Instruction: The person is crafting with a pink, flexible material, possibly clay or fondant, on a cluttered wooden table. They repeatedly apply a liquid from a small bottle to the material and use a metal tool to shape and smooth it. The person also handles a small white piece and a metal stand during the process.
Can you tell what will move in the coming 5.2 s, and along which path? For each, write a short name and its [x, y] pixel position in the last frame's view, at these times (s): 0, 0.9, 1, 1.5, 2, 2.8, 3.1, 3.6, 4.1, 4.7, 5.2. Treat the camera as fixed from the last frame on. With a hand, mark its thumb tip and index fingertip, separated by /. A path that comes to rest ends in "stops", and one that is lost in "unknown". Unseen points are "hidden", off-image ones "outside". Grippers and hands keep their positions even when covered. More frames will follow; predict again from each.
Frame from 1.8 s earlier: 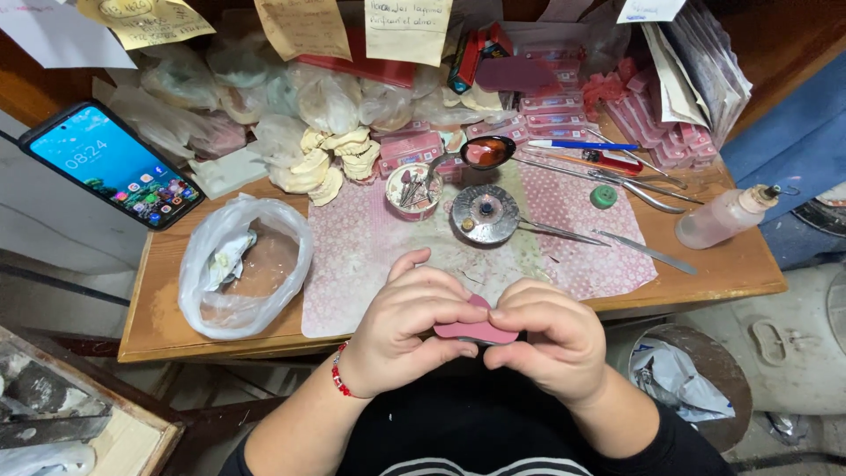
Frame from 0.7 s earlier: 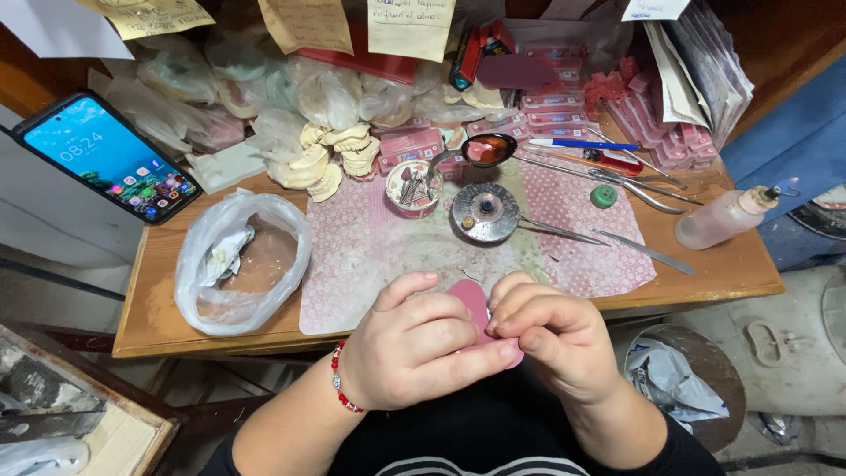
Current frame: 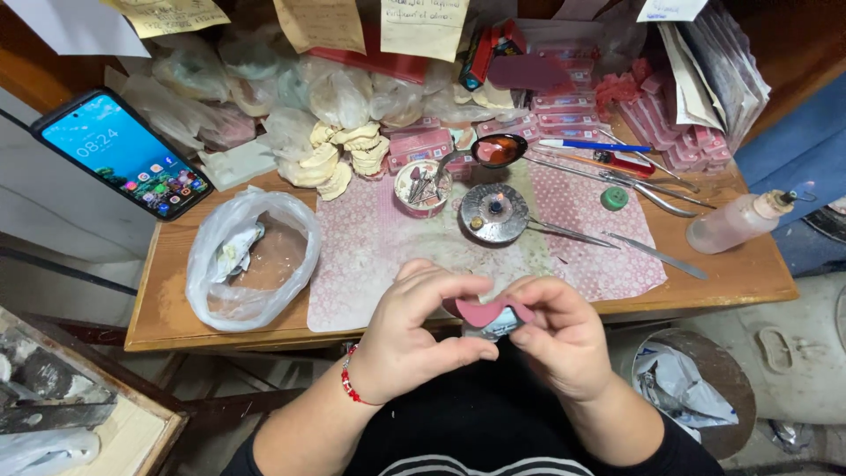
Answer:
pink wax sheet on pale blue dental cast: [493, 316] [513, 353] [514, 353] [501, 344] [483, 397] [474, 293] [472, 284] [459, 279] [449, 273] stops
translucent plastic alcohol torch bottle: [734, 222] [734, 222] [734, 222] [734, 222] [734, 222] [710, 248] [538, 307] [505, 307] [516, 304] [509, 307] [520, 298]
left hand: [495, 358]/[486, 288] [502, 376]/[513, 343] [503, 375]/[512, 343] [488, 351]/[510, 341] [487, 392]/[525, 365] [459, 291]/[453, 285] [462, 299]/[445, 287] [454, 304]/[435, 287] [443, 291]/[428, 281] [442, 285]/[427, 274] [455, 291]/[434, 280]
right hand: [518, 333]/[520, 303] [519, 368]/[516, 337] [518, 366]/[511, 337] [515, 344]/[522, 330] [510, 404]/[491, 405] [676, 253]/[731, 233] [512, 340]/[546, 282] [486, 331]/[517, 284] [497, 322]/[524, 288] [489, 328]/[517, 288] [501, 311]/[528, 278]

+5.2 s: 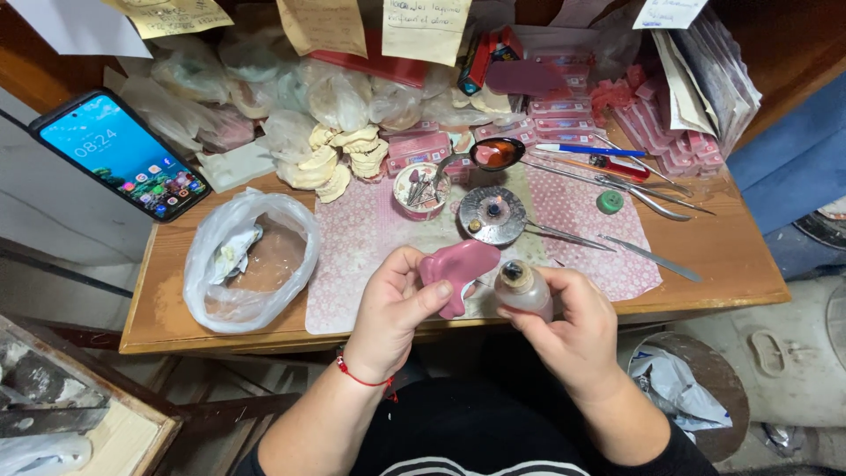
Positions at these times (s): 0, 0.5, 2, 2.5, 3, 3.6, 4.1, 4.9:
pink wax sheet on pale blue dental cast: [456, 270] [473, 291] [476, 333] [483, 336] [485, 340] [489, 337] [486, 340] [502, 379]
translucent plastic alcohol torch bottle: [524, 292] [630, 264] [737, 230] stops
left hand: [457, 287]/[436, 277] [462, 302]/[448, 286] [492, 369]/[496, 313] [491, 358]/[497, 316] [495, 362]/[495, 322] [501, 357]/[501, 327] [499, 359]/[484, 325] [497, 382]/[529, 356]
right hand: [502, 308]/[529, 276] [606, 277]/[650, 248] [498, 343]/[487, 316] [497, 350]/[498, 317] [500, 356]/[498, 320] [523, 351]/[512, 333] [509, 356]/[501, 326] [520, 374]/[489, 362]

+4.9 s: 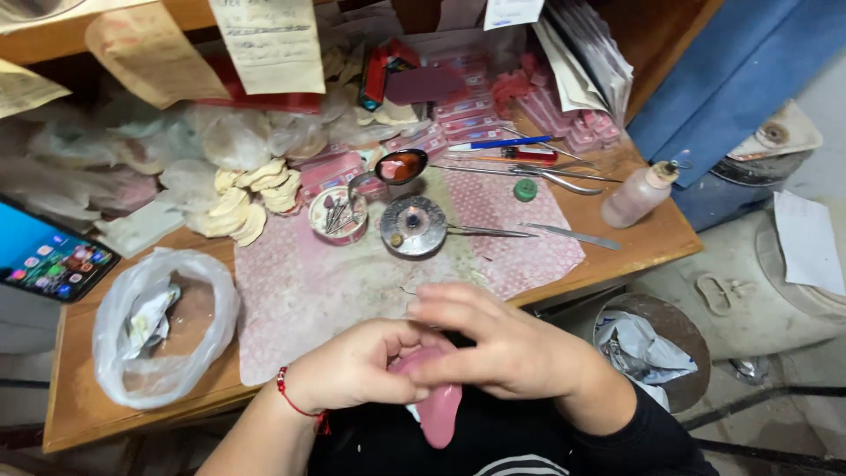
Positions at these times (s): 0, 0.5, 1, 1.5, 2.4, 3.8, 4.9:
pink wax sheet on pale blue dental cast: [432, 390] [410, 329] [398, 301] [392, 298] [392, 299] [410, 357] [421, 378]
translucent plastic alcohol torch bottle: [637, 196] [643, 199] [460, 321] [442, 321] [447, 312] [621, 196] [621, 196]
left hand: [429, 394]/[459, 360] [409, 332]/[407, 320] [393, 319]/[381, 295] [392, 316]/[372, 291] [390, 314]/[375, 291] [401, 340]/[385, 269] [411, 408]/[425, 366]
right hand: [446, 382]/[415, 377] [608, 206]/[657, 189] [440, 355]/[460, 295] [426, 350]/[442, 298] [434, 337]/[449, 292] [420, 354]/[405, 340] [430, 398]/[443, 353]

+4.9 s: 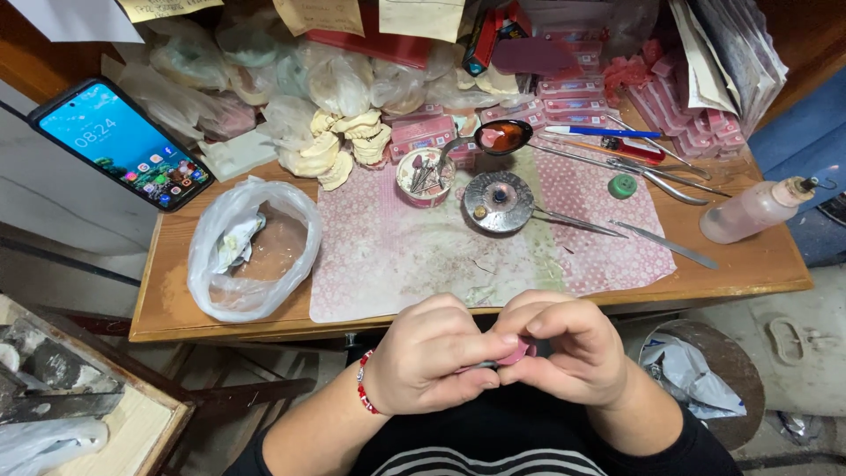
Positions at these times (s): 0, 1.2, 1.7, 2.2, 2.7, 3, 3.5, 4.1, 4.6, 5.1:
pink wax sheet on pale blue dental cast: [506, 353] [481, 358] [481, 346] [489, 318] [480, 303] [488, 331] [489, 306] [466, 264] [443, 258] [443, 258]
translucent plastic alcohol torch bottle: [751, 212] [751, 212] [751, 212] [751, 212] [751, 212] [751, 212] [751, 212] [740, 223] [495, 294] [484, 298]
left hand: [492, 380]/[513, 342] [483, 377]/[485, 345] [479, 361]/[479, 335] [492, 326]/[502, 270] [482, 313]/[480, 280] [493, 342]/[513, 322] [492, 319]/[484, 298] [470, 276]/[453, 264] [436, 269]/[435, 253] [457, 261]/[436, 256]
right hand: [509, 375]/[537, 334] [507, 367]/[495, 349] [508, 368]/[502, 350] [536, 298]/[535, 262] [510, 313]/[501, 294] [520, 328]/[501, 326] [510, 333]/[508, 276] [696, 225]/[757, 217] [478, 332]/[496, 270] [469, 328]/[487, 275]

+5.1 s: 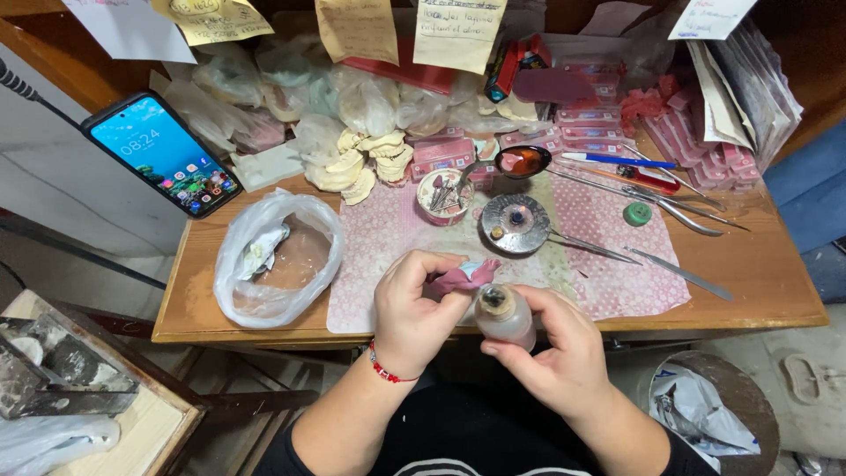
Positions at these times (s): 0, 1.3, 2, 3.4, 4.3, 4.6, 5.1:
pink wax sheet on pale blue dental cast: [464, 276] [465, 280] [459, 283] [472, 309] [474, 310] stops
translucent plastic alcohol torch bottle: [505, 317] [779, 237] [754, 237] stops
flat metal scalpel: [682, 272] [682, 272] [672, 273] [585, 361] [572, 361] [568, 371] [577, 386]
left hand: [478, 279]/[457, 274] [459, 285]/[456, 268] [461, 286]/[458, 267] [469, 320]/[482, 298] [479, 314]/[474, 300] stops
right hand: [486, 347]/[506, 295] [735, 254]/[813, 239] [693, 308]/[692, 292] [523, 346]/[542, 343] [520, 343]/[538, 344] [520, 347]/[535, 346] [526, 355]/[540, 358]

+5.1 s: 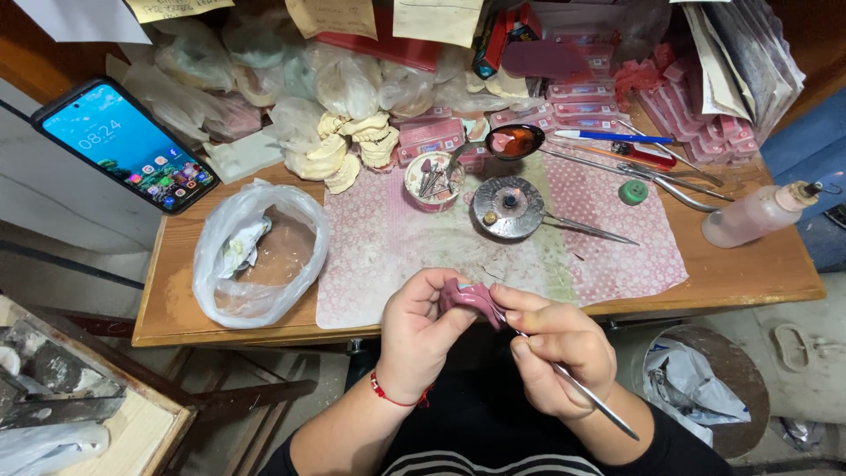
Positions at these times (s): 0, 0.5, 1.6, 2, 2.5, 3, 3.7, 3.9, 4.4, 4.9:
pink wax sheet on pale blue dental cast: [471, 300] [473, 300] [460, 293] [455, 294] [449, 300] [438, 294] [492, 328] [477, 317] [483, 327] [492, 323]
flat metal scalpel: [572, 379] [580, 368] [565, 366] [562, 366] [554, 382] [583, 381] [562, 306] [578, 335] [558, 325] [552, 329]
left hand: [473, 309]/[463, 286] [475, 309]/[462, 290] [460, 302]/[446, 282] [452, 302]/[442, 279] [453, 303]/[445, 289] [443, 303]/[431, 282] [507, 338]/[489, 316] [487, 326]/[460, 307] [485, 325]/[477, 322] [478, 319]/[487, 319]
right hand: [519, 347]/[533, 350] [522, 344]/[545, 342] [516, 338]/[531, 342] [519, 345]/[531, 349] [516, 367]/[529, 369] [534, 361]/[554, 359] [503, 284]/[543, 290] [510, 334]/[548, 321] [509, 352]/[531, 308] [503, 356]/[524, 307]

